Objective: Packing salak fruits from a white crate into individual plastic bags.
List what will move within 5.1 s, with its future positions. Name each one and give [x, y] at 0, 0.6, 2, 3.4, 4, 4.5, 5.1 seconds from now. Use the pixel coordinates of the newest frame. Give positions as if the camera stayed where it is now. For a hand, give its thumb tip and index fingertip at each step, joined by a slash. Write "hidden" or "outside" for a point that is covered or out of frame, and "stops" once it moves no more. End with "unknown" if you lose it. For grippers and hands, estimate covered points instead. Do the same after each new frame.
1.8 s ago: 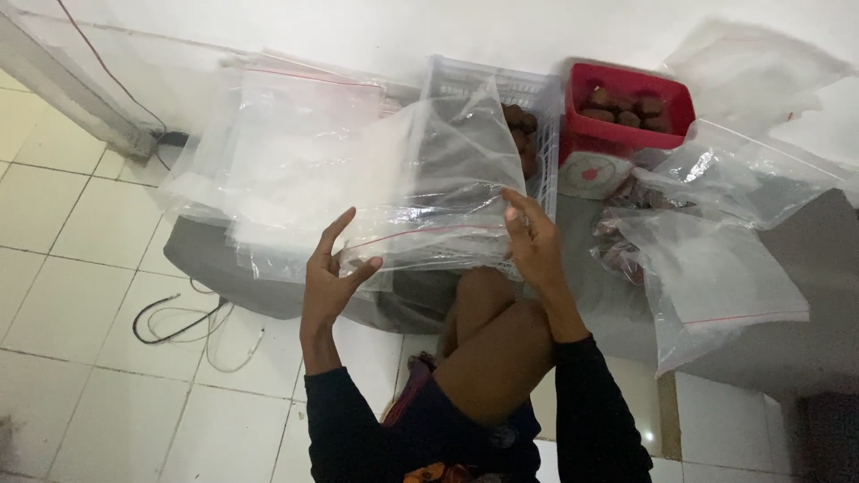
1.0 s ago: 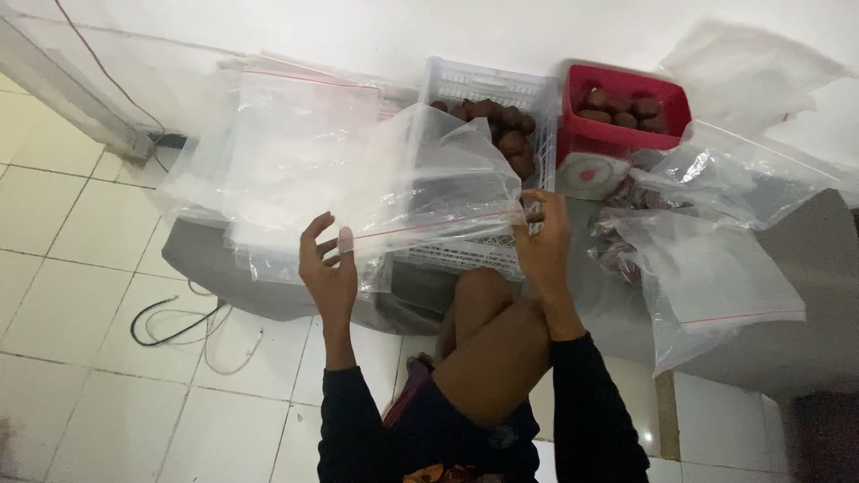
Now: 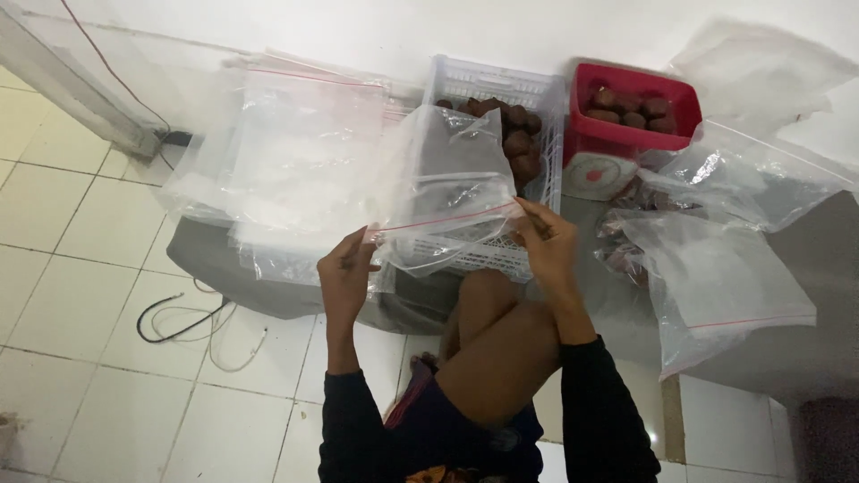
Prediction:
clear zip bag with red stripe: [440, 192] [438, 214] [427, 201] [435, 193] [452, 188] [450, 187] [450, 201]
left hand: [374, 240]/[373, 225] [367, 240]/[382, 239] [351, 238]/[353, 265] [355, 244]/[343, 214] [369, 238]/[353, 221] [381, 236]/[370, 225] [385, 235]/[392, 231]
right hand: [515, 214]/[515, 197] [512, 225]/[500, 216] [485, 233]/[498, 219] [506, 240]/[496, 208] [533, 218]/[547, 199] [531, 214]/[540, 206] [521, 217]/[524, 205]

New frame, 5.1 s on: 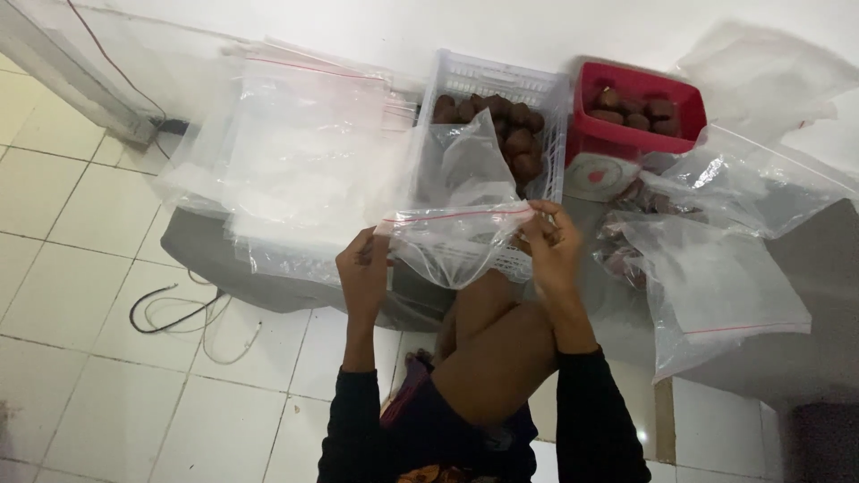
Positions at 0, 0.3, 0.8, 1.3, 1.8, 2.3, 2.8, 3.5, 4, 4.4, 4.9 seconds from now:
clear zip bag with red stripe: [454, 199] [447, 214] [445, 227] [441, 216] [423, 211] [426, 210] [430, 193] [452, 192] [463, 189] [444, 199] [450, 193]
left hand: [387, 231]/[394, 228] [374, 232]/[391, 230] [361, 231]/[384, 228] [352, 238]/[360, 255] [353, 235]/[345, 224] [356, 243]/[352, 221] [378, 259]/[346, 211] [375, 240]/[366, 223] [386, 237]/[375, 225] [375, 239]/[360, 229] [386, 232]/[372, 217]
right hand: [526, 216]/[529, 205] [517, 221]/[508, 211] [520, 229]/[506, 235] [521, 201]/[520, 243] [480, 240]/[487, 219] [487, 231]/[492, 214] [496, 247]/[502, 197] [516, 233]/[515, 192] [530, 220]/[543, 211] [505, 226]/[515, 216] [523, 221]/[528, 207]

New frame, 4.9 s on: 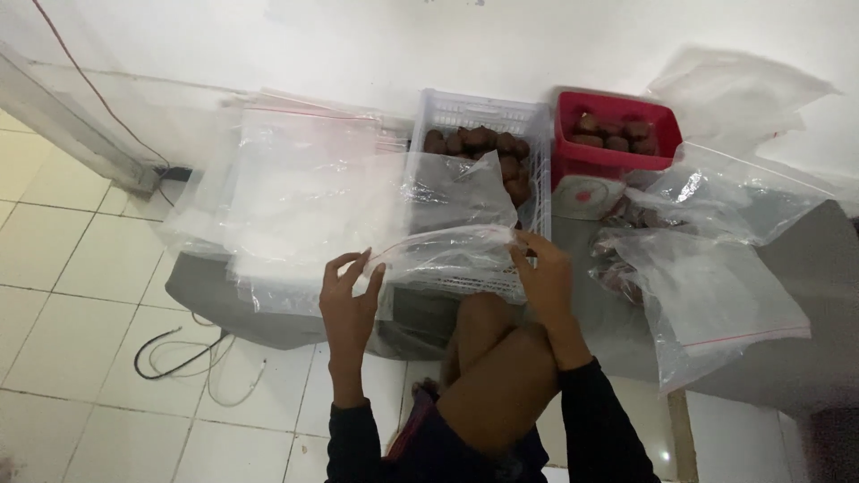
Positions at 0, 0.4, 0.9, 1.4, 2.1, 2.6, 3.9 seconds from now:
clear zip bag with red stripe: [440, 223] [442, 223] [444, 223] [439, 229] [430, 257] [431, 261] [422, 239]
left hand: [381, 264]/[367, 251] [381, 267]/[368, 254] [384, 265]/[378, 257] [373, 263]/[381, 256] [351, 262]/[365, 264] [349, 265]/[361, 262] [351, 276]/[344, 244]
right hand: [513, 244]/[517, 231] [513, 242]/[513, 224] [508, 242]/[509, 227] [509, 244]/[508, 228] [503, 261]/[497, 254] [512, 259]/[514, 276] [487, 265]/[499, 227]

